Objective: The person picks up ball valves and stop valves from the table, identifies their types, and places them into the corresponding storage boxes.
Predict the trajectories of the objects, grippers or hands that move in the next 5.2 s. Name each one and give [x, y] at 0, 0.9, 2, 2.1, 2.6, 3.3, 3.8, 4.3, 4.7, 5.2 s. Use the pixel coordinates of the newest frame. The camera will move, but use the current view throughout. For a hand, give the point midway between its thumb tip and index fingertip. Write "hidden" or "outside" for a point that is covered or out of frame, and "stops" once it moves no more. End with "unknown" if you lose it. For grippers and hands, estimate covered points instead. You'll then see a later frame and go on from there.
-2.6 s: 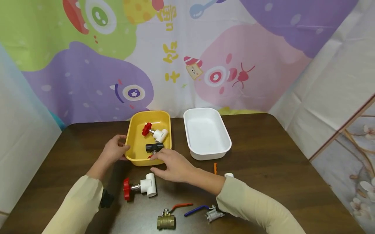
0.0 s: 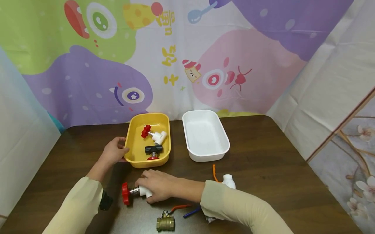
large white stop valve with red handwheel: [139, 192] [144, 172] [152, 149] [152, 149] [153, 145] [151, 144] stops
right hand: [142, 190] [148, 173] [154, 150] [155, 149] [155, 146] [154, 146] stops

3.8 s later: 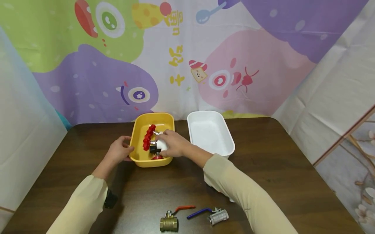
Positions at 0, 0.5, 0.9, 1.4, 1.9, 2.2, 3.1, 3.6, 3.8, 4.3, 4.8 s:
right hand: [158, 145] [158, 144] [158, 144] [157, 144] [157, 145] [157, 144] [157, 143] [157, 143] [157, 143] [157, 141] [162, 136]

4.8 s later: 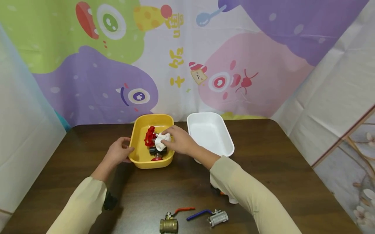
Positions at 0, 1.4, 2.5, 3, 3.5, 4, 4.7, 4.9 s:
white ball valve with orange lever: [230, 197] [230, 197] [230, 197] [232, 188] [231, 188] [231, 188] [229, 178] [228, 175]
left hand: [134, 142] [157, 134] [131, 139] [133, 141] stops
right hand: [162, 137] [199, 140] [220, 169] [220, 181] [220, 185] [221, 186] [220, 179] [218, 175]

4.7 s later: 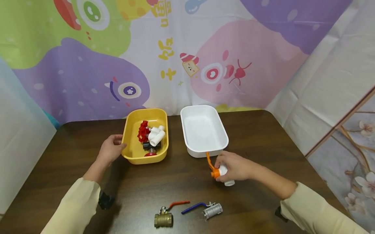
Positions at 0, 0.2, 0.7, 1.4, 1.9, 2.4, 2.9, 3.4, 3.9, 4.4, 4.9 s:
white ball valve with orange lever: [221, 172] [220, 169] [212, 152] [207, 135] [205, 131] [203, 130] [200, 130] stops
right hand: [214, 173] [212, 169] [205, 154] [201, 138] [199, 133] [198, 132] [194, 131] stops

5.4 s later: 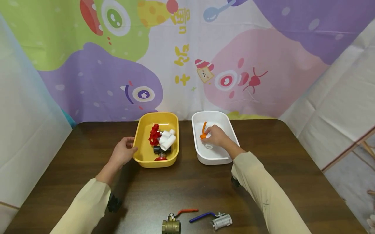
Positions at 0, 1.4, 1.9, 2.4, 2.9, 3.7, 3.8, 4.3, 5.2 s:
right hand: [202, 138] [201, 137] [200, 137] [203, 136] [204, 137] [194, 161] [193, 166] [194, 189] [209, 213]

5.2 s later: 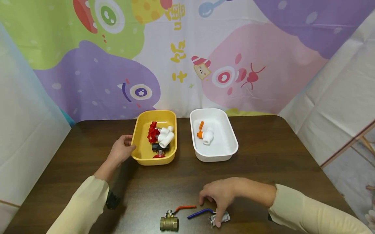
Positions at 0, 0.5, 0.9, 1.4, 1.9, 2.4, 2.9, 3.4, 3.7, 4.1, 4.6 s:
silver ball valve with blue lever: [217, 217] [217, 217] [217, 217] [215, 208] [212, 183] [213, 164] [218, 147] [221, 140] [221, 138] [220, 136] [219, 135]
right hand: [206, 209] [209, 211] [209, 212] [208, 204] [204, 180] [205, 161] [211, 145] [216, 136] [215, 134] stops

